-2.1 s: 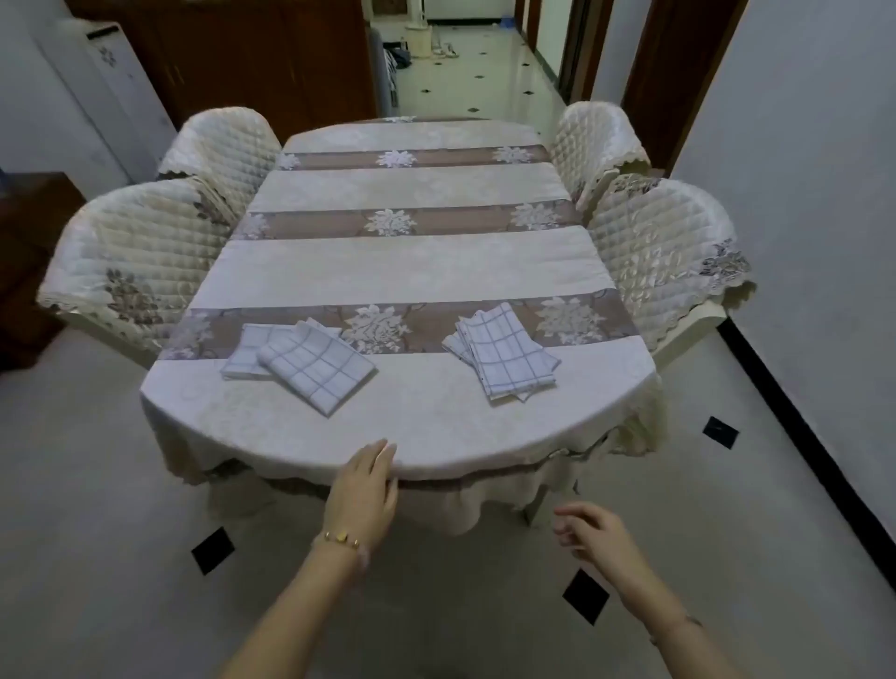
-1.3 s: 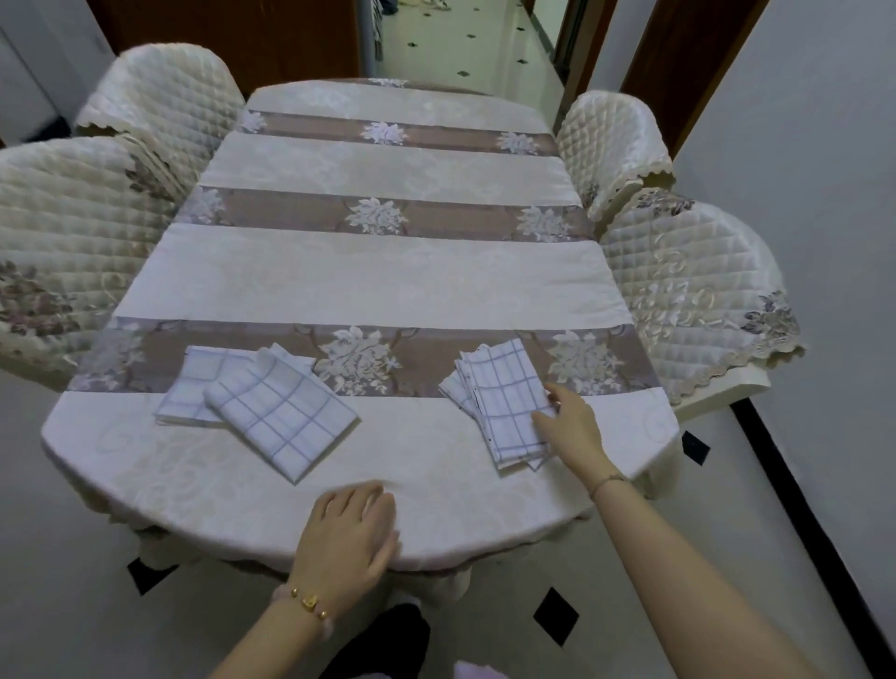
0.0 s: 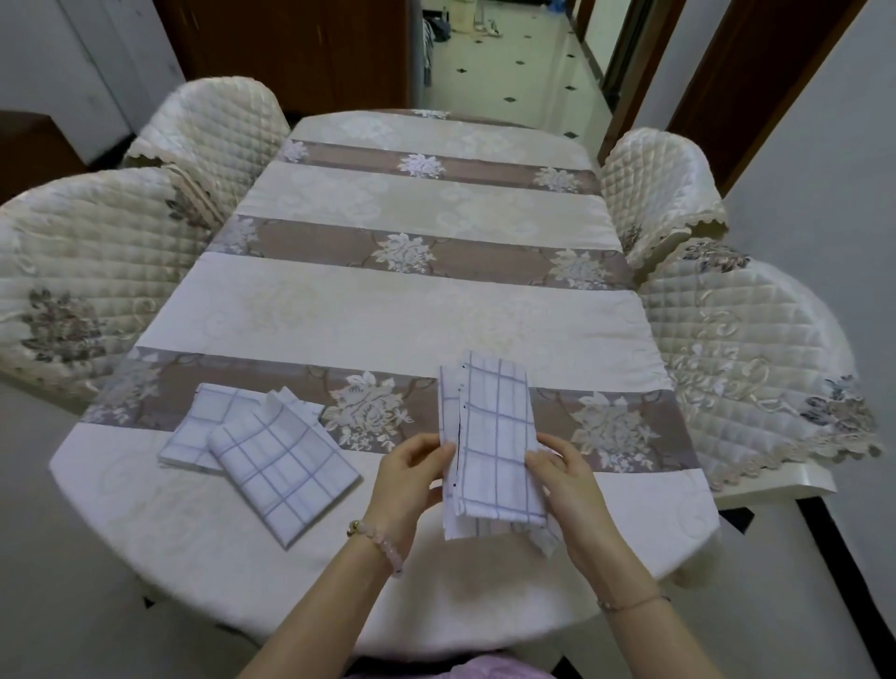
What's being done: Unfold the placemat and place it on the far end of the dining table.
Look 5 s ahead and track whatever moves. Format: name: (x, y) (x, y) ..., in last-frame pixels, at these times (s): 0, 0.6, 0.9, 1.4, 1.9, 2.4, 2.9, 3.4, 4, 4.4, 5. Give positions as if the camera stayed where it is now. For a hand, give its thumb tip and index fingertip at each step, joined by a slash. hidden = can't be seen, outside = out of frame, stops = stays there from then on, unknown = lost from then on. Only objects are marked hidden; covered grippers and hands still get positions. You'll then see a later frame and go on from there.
white grid-patterned placemat: (493, 445) (456, 459) (457, 445) (468, 469) (472, 459) (469, 469) (432, 408) (431, 436) (422, 456) (445, 446) (453, 444)
left hand: (452, 445)/(463, 446) (448, 440)/(457, 446) (387, 426)/(395, 430) (401, 491)/(405, 487) (419, 462)/(423, 459) (428, 442)/(428, 428) (330, 413)/(338, 402) (419, 489)/(410, 479) (373, 465)/(369, 442) (369, 441)/(351, 411) (482, 485)/(479, 490)
right hand: (526, 450)/(526, 434) (476, 468)/(467, 457) (535, 448)/(531, 446) (567, 449)/(572, 433) (461, 464)/(464, 441) (518, 418)/(514, 414) (536, 487)/(532, 465) (484, 535)/(481, 525) (516, 485)/(509, 478) (526, 498)/(518, 498) (504, 500)/(500, 508)

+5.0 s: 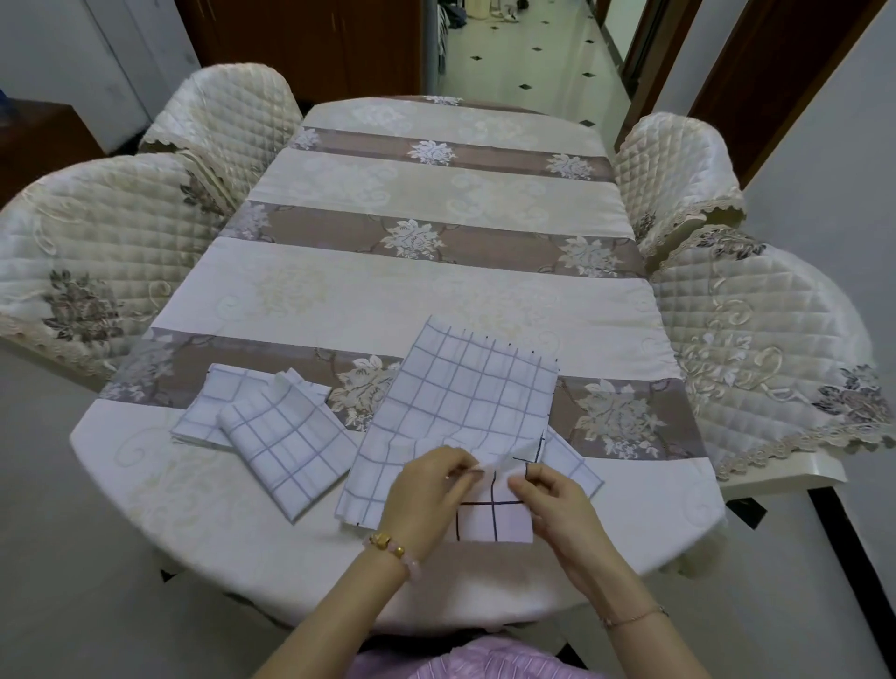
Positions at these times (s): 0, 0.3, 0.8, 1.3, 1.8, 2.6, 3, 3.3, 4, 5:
white grid-patterned placemat: (455, 424) (423, 433) (391, 421) (389, 422) (349, 424) outside outside outside outside outside
left hand: (483, 465)/(480, 471) (318, 382)/(320, 400) (214, 473)/(216, 449) (231, 406)/(217, 407) (142, 356)/(149, 357) outside outside outside outside outside
right hand: (505, 481)/(501, 488) (546, 456)/(534, 461) (557, 461)/(556, 470) (542, 423)/(536, 435) (537, 369)/(528, 377) outside outside outside outside outside

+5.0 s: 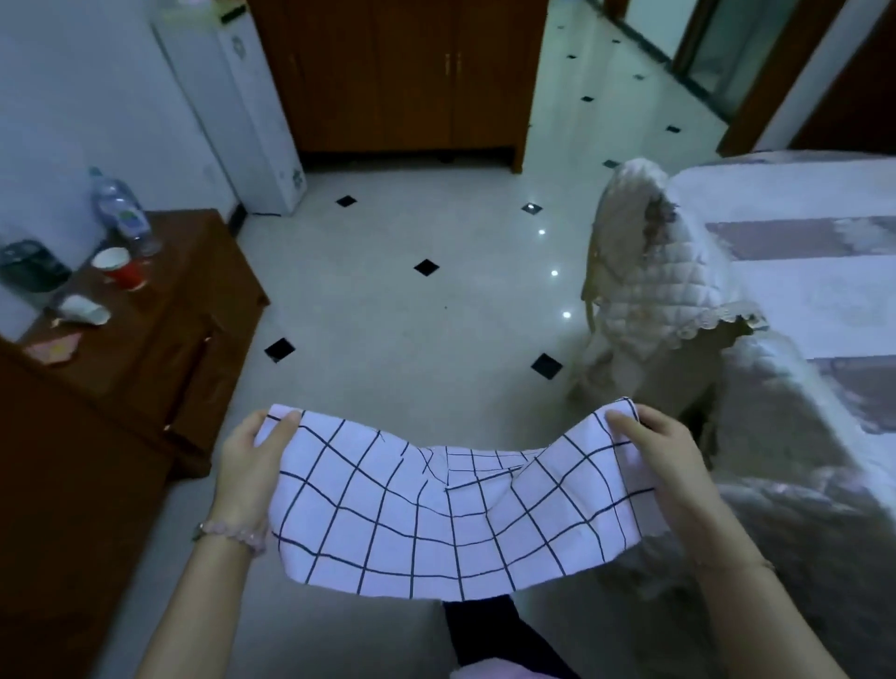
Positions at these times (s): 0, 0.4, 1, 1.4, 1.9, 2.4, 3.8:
white grid-patterned placemat: (451, 511) (482, 282) (708, 91) (792, 160) (793, 235) (775, 250) (771, 255)
left hand: (298, 411)/(304, 416) (392, 194)/(397, 197) outside (756, 97)/(756, 98) (731, 181)/(724, 185) (712, 197)/(717, 189) (736, 220)/(753, 218)
right hand: (607, 415)/(596, 422) (606, 239)/(596, 248) outside/(891, 89) outside (865, 321)/(855, 317) (838, 342)/(834, 335) (836, 284)/(844, 292)

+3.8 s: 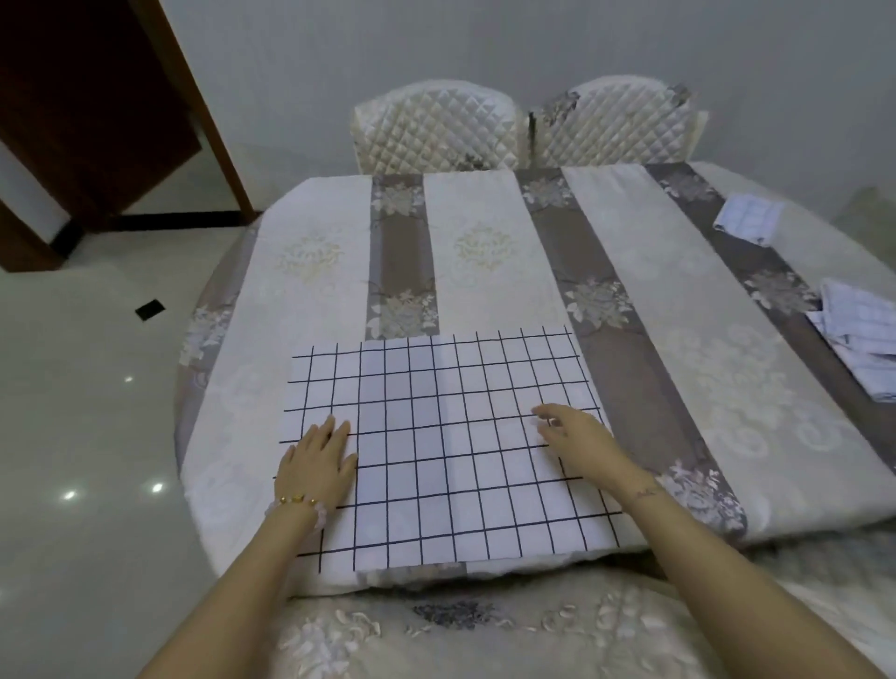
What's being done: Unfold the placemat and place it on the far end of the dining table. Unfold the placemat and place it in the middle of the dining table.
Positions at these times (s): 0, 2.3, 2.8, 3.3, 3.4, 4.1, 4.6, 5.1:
white grid-patterned placemat: (445, 445) hidden hidden hidden hidden (773, 290) stops
left hand: (351, 452)/(343, 420) outside unknown
right hand: (542, 422)/(534, 407) outside outside outside outside (868, 221)/(870, 228) (882, 258)/(861, 265) (842, 283)/(839, 289)

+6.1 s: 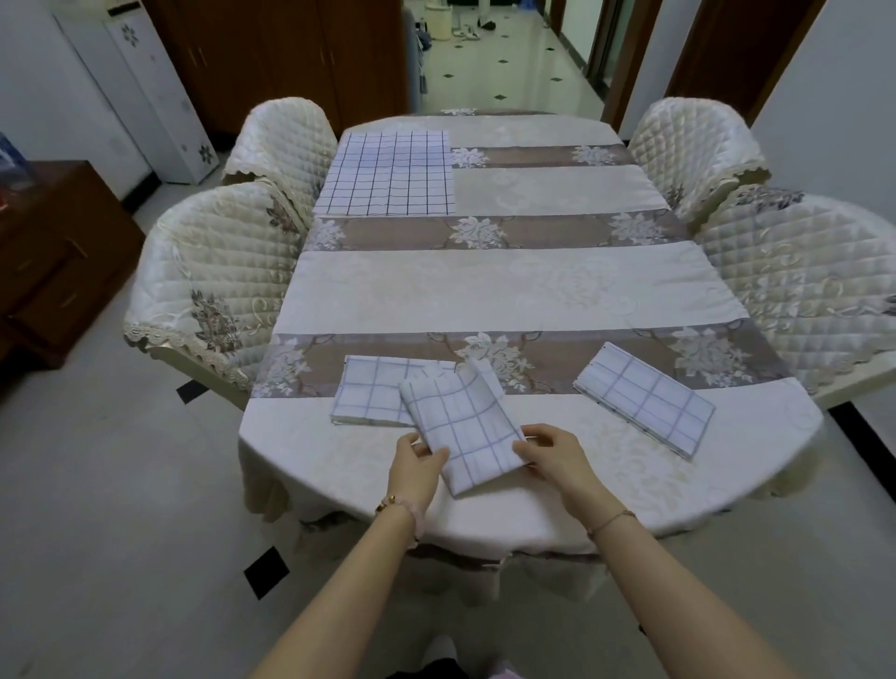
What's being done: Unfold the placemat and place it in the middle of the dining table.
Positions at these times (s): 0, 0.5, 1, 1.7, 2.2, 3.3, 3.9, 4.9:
white grid-patterned placemat: (465, 426) (489, 437) (516, 455) (512, 440) (491, 428) (502, 480) (513, 484) (458, 441)
left hand: (447, 448)/(423, 436) (464, 441)/(469, 434) (484, 457)/(473, 425) (513, 466)/(525, 464) (502, 451)/(508, 447) (421, 466)/(430, 467) (492, 465)/(481, 473) (452, 496)/(445, 496)
right hand: (515, 444)/(509, 436) (528, 440)/(527, 427) (534, 452)/(520, 444) (517, 451)/(517, 443) (509, 447)/(501, 446) (573, 460)/(574, 455) (509, 436)/(524, 457) (514, 548)/(512, 541)

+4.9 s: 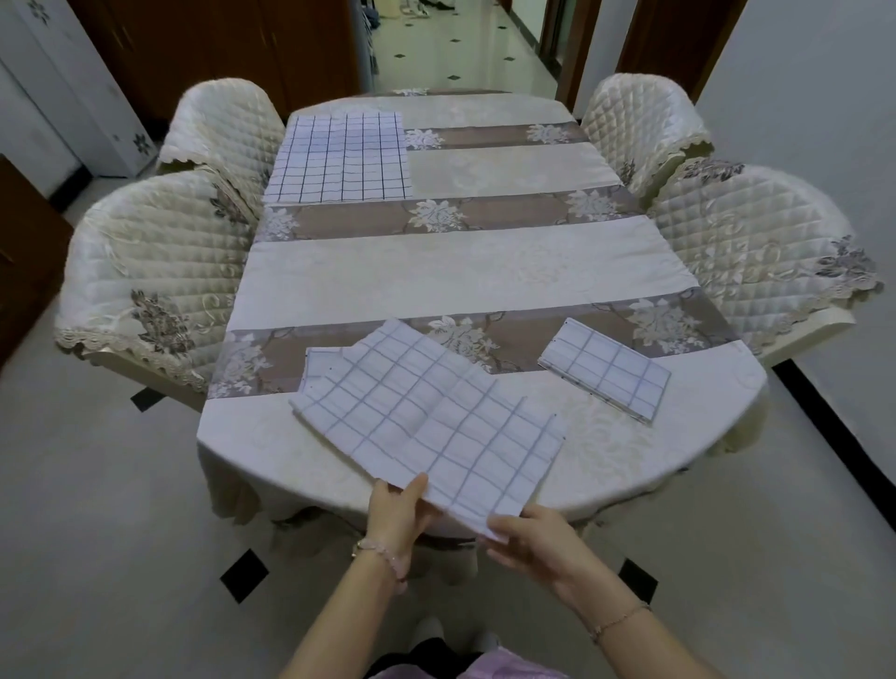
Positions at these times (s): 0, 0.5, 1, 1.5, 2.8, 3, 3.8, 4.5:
white grid-patterned placemat: (427, 424) (425, 448) (416, 439) (415, 437) (418, 445) (527, 457) outside outside
left hand: (425, 479)/(417, 479) (381, 484)/(380, 459) (364, 452)/(347, 423) (470, 453)/(472, 460) (224, 394)/(230, 392) (366, 363)/(373, 368) (828, 507)/(829, 518) outside
right hand: (487, 523)/(485, 517) (520, 460)/(516, 458) (487, 471)/(484, 486) (465, 484)/(499, 493) (594, 419)/(593, 438) (739, 493)/(724, 492) outside outside

